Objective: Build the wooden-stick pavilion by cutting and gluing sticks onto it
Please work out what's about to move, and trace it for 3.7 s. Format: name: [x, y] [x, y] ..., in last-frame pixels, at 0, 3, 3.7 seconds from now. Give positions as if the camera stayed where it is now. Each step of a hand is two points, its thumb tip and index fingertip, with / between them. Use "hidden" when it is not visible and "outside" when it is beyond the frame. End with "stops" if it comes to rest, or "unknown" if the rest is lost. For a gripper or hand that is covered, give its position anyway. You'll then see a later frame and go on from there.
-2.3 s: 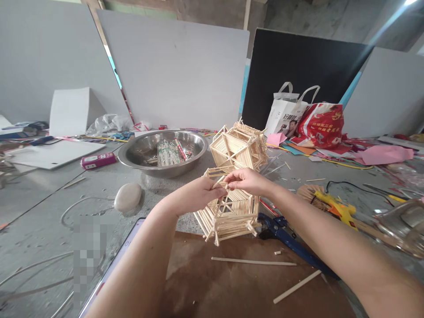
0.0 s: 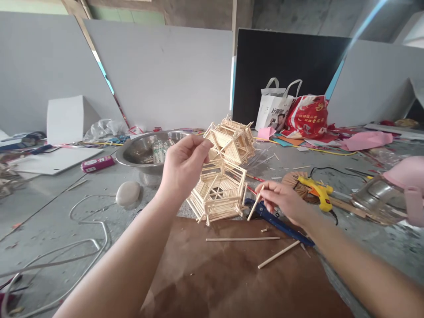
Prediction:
short wooden stick: [254, 205] [213, 174] hidden
left hand: [208, 144]/[210, 151] [214, 176]/[220, 177] [215, 176]/[218, 177]
right hand: [259, 191]/[257, 194] [220, 183]/[222, 186] [244, 186]/[242, 188]

